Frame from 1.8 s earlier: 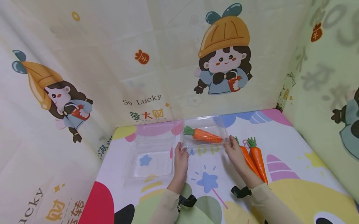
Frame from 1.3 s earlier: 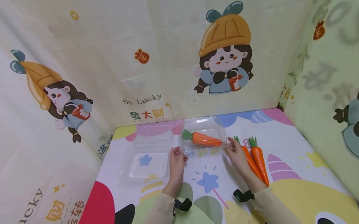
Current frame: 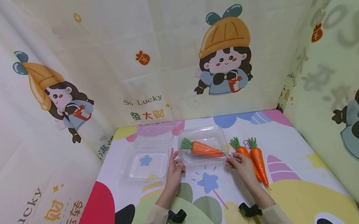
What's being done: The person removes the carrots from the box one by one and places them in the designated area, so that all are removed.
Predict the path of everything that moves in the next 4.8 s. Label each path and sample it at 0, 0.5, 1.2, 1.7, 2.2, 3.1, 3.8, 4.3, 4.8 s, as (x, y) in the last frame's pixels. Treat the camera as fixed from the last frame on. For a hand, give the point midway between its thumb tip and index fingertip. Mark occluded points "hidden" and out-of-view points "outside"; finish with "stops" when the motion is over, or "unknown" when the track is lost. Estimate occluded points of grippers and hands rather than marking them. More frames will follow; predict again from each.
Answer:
clear plastic clamshell box: (203, 146) (203, 147) (203, 147) (203, 147) (203, 147) (206, 149) (207, 152) (205, 153) (203, 151)
orange toy carrot with green top: (203, 149) (203, 150) (203, 150) (202, 150) (202, 150) (206, 152) (205, 156) (204, 158) (202, 161)
right hand: (229, 158) (230, 158) (229, 159) (228, 159) (230, 158) (234, 160) (233, 153) (235, 141) (231, 131)

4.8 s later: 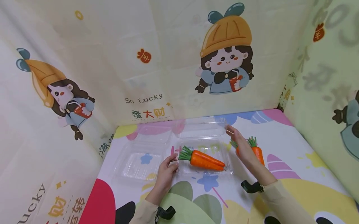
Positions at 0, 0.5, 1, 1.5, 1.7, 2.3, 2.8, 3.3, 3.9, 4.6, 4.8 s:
right hand: (232, 130) (231, 127) (231, 129) (228, 134) (226, 135) (215, 146) (205, 167) (203, 170) (205, 171) (206, 168) (206, 165)

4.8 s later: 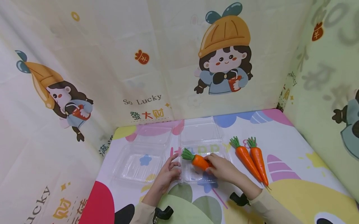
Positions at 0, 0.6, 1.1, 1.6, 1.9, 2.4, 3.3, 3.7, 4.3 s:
orange toy carrot with green top: (203, 164) (205, 154) (208, 146) (208, 148) (208, 150) (209, 150) (221, 151) (234, 152) (257, 152)
right hand: (205, 167) (207, 156) (210, 149) (210, 151) (210, 152) (211, 152) (223, 153) (236, 155) (262, 155)

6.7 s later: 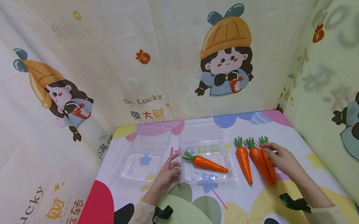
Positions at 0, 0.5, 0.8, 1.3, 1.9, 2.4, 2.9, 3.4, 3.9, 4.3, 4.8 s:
orange toy carrot with green top: (205, 163) (205, 163) (205, 163) (205, 163) (205, 164) (204, 164) (203, 161) (203, 156) (205, 154) (207, 154) (210, 156)
right hand: (264, 150) (241, 154) (227, 157) (210, 165) (209, 167) (209, 168) (209, 166) (207, 161) (208, 156) (210, 156) (213, 158)

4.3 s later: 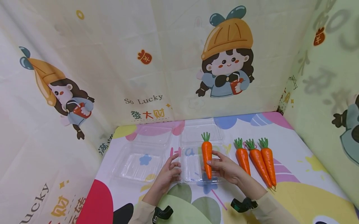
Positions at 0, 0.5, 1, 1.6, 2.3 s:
orange toy carrot with green top: (207, 155) (210, 156) (225, 157) (252, 154) (279, 156)
right hand: (210, 157) (213, 158) (228, 160) (256, 158) (284, 160)

